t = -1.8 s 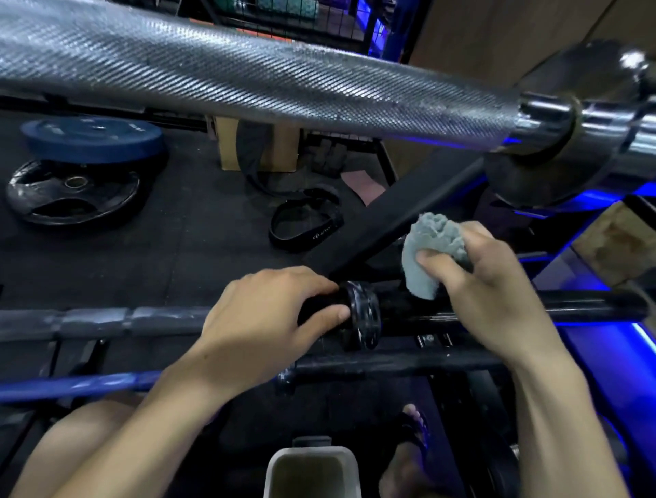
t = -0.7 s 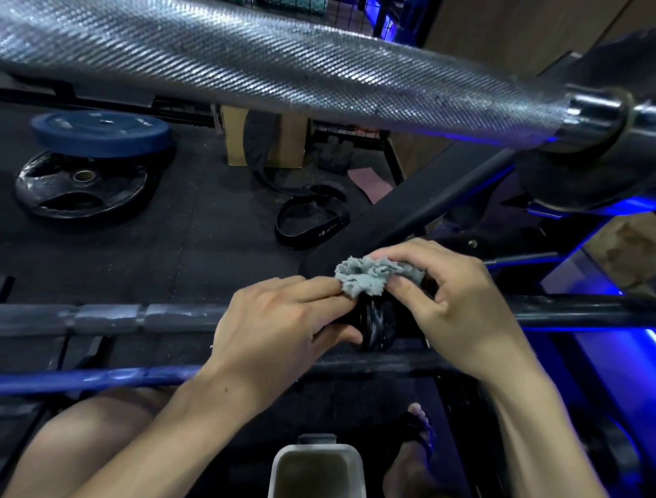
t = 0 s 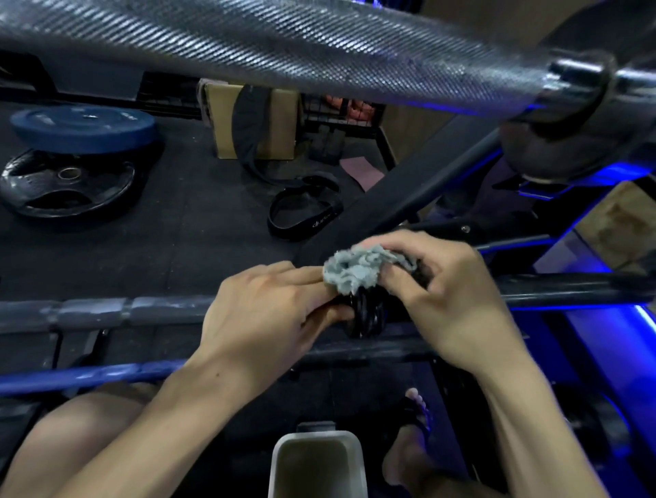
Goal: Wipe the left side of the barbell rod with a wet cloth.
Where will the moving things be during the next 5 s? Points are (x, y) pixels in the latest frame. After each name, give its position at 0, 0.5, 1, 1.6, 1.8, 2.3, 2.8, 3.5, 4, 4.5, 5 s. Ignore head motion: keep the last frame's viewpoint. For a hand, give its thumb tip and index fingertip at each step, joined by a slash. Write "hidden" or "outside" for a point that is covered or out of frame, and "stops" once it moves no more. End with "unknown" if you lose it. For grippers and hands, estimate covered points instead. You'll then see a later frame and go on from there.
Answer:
light blue cloth: (362, 267) (412, 216) (346, 260) (357, 266) (359, 304) (405, 238) (358, 306) (355, 274) (357, 295) (394, 242) (360, 282)
left hand: (346, 301)/(339, 301) (350, 304)/(346, 279) (349, 296)/(337, 303) (344, 291)/(333, 302) (332, 303)/(344, 294) (349, 303)/(343, 282) (355, 325)/(348, 290) (364, 335)/(333, 286) (358, 322)/(344, 291) (368, 344)/(337, 278) (371, 331)/(329, 294)
right hand: (376, 272)/(355, 259) (420, 227)/(411, 201) (373, 264)/(351, 240) (377, 269)/(358, 247) (384, 307)/(364, 281) (418, 250)/(415, 223) (387, 314)/(368, 282) (376, 276)/(358, 252) (381, 307)/(362, 282) (416, 260)/(397, 235) (389, 293)/(359, 266)

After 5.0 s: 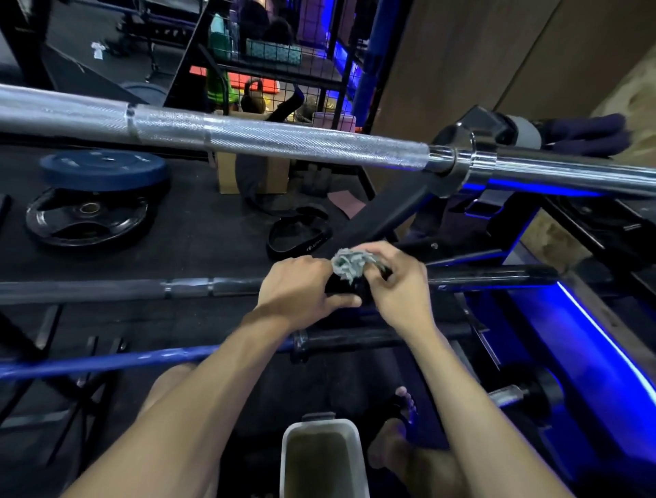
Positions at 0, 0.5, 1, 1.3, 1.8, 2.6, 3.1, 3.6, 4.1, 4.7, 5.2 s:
light blue cloth: (354, 264) (419, 283) (349, 256) (348, 256) (350, 253) (397, 267) (361, 294) (417, 278) (353, 293) (389, 270) (350, 281)
left hand: (362, 296)/(333, 279) (359, 300)/(340, 278) (347, 285)/(332, 280) (349, 285)/(328, 284) (346, 284)/(337, 278) (351, 276)/(338, 275) (344, 276)/(341, 271) (349, 277)/(337, 275) (343, 273)/(330, 281) (349, 271)/(336, 269) (341, 269)/(332, 276)
right hand: (372, 271)/(353, 253) (431, 294)/(427, 274) (366, 258)/(351, 254) (365, 259)/(349, 251) (367, 255)/(354, 247) (412, 266)/(402, 250) (377, 302)/(363, 281) (427, 278)/(417, 260) (376, 296)/(363, 280) (417, 273)/(399, 253) (361, 275)/(354, 259)

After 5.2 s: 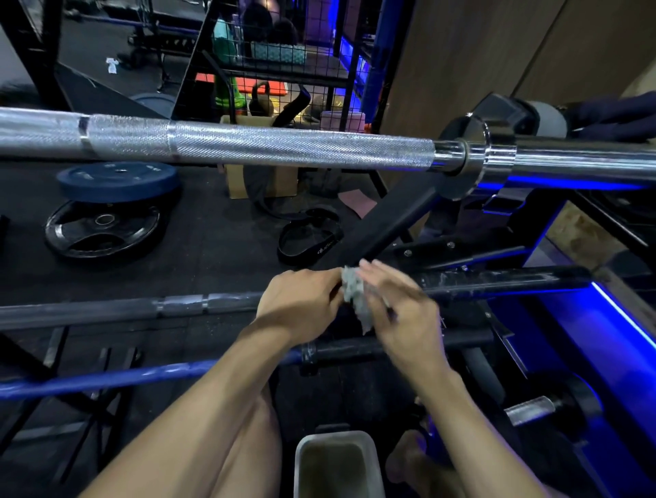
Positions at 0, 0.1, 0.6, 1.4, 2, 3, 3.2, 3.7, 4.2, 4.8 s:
light blue cloth: (356, 293) (356, 276) (366, 288) (381, 271) (362, 308) (373, 278) (363, 278) (352, 276) (388, 276) (400, 280)
left hand: (346, 280)/(337, 287) (351, 276)/(340, 284) (342, 283)/(334, 291) (351, 272)/(334, 292) (350, 271)/(333, 294) (370, 296)/(348, 266) (370, 306)/(349, 266) (371, 306)/(341, 270) (372, 313)/(340, 254) (376, 302)/(355, 252)
right hand: (368, 285)/(360, 268) (366, 265)/(361, 252) (375, 301)/(365, 285) (395, 255)/(384, 246) (378, 297)/(371, 288) (372, 283)/(373, 273) (362, 283)/(363, 276) (349, 275)/(345, 271) (389, 257)/(383, 255) (405, 271)/(401, 271)

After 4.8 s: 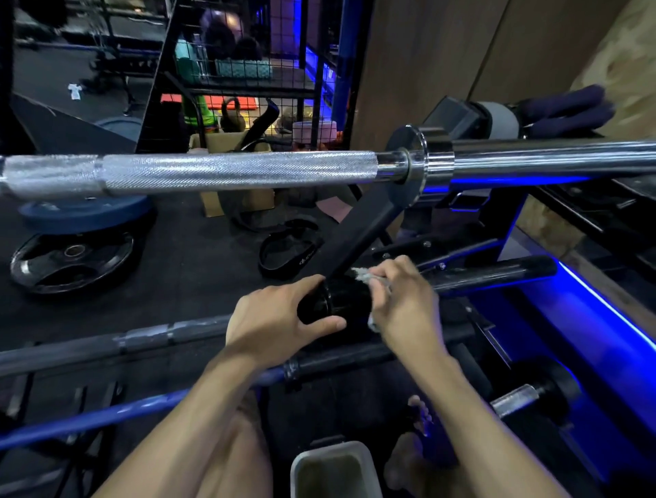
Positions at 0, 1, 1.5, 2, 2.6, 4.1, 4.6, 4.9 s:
light blue cloth: (371, 287) (358, 296) (416, 282) (388, 282) (369, 294) (416, 246) (379, 287) (387, 296)
left hand: (346, 314)/(323, 264) (349, 317)/(325, 268) (347, 327)/(326, 272) (349, 318)/(325, 265) (346, 314)/(322, 267) stops
right hand: (375, 278)/(371, 279) (376, 324)/(358, 300) (441, 293)/(422, 272) (387, 277)/(382, 256) (358, 314)/(342, 293) (441, 196)/(438, 196) (414, 261)/(408, 268) (410, 317)/(410, 322)

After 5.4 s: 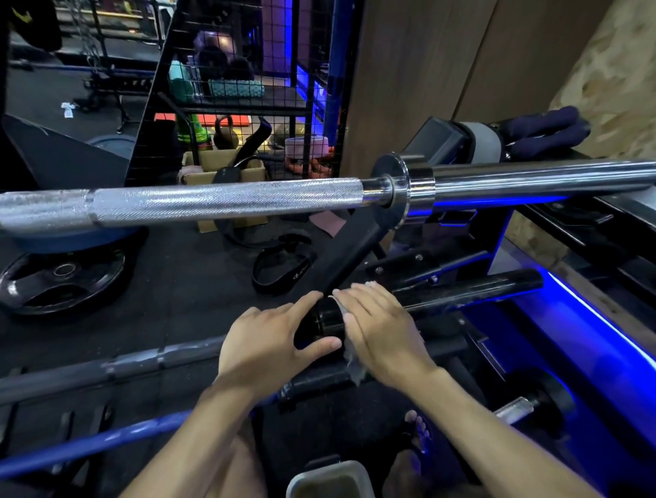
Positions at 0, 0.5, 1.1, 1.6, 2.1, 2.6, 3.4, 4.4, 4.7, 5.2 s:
light blue cloth: (354, 334) (384, 315) (366, 312) (350, 309) (391, 315) (404, 314) (346, 307) (509, 313) (396, 303) (480, 279)
left hand: (341, 333)/(322, 286) (344, 345)/(313, 274) (342, 325)/(321, 279) (346, 339)/(318, 282) (342, 349)/(312, 279) (345, 336)/(322, 285) (346, 334)/(325, 285) (388, 314)/(366, 280) (371, 304)/(367, 310) (387, 309)/(374, 295)
right hand: (348, 310)/(340, 295) (400, 294)/(397, 304) (359, 306)/(351, 302) (355, 321)/(344, 303) (413, 296)/(410, 300) (421, 282)/(419, 297) (344, 337)/(332, 306) (530, 295)/(518, 294) (383, 322)/(379, 286) (470, 286)/(454, 282)

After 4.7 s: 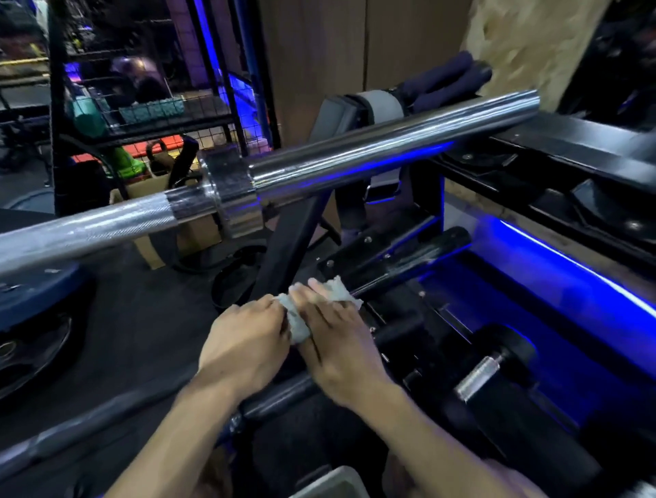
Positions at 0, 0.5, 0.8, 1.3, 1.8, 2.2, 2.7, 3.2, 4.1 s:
light blue cloth: (313, 306) (404, 254) (388, 264) (362, 278) (380, 257) (392, 254) (358, 279) (429, 246) (343, 281)
left hand: (284, 315)/(282, 322) (300, 316)/(291, 302) (299, 316)/(291, 302) (300, 319)/(288, 301) (305, 321)/(287, 302) (299, 349)/(291, 311) (295, 323)/(283, 306) (299, 326)/(285, 307) (300, 328)/(286, 307)
right hand: (300, 331)/(293, 291) (393, 265)/(381, 263) (381, 283)/(362, 272) (349, 291)/(326, 271) (383, 264)/(384, 275) (406, 228)/(403, 247) (335, 315)/(317, 279) (408, 241)/(403, 260) (354, 290)/(341, 276)

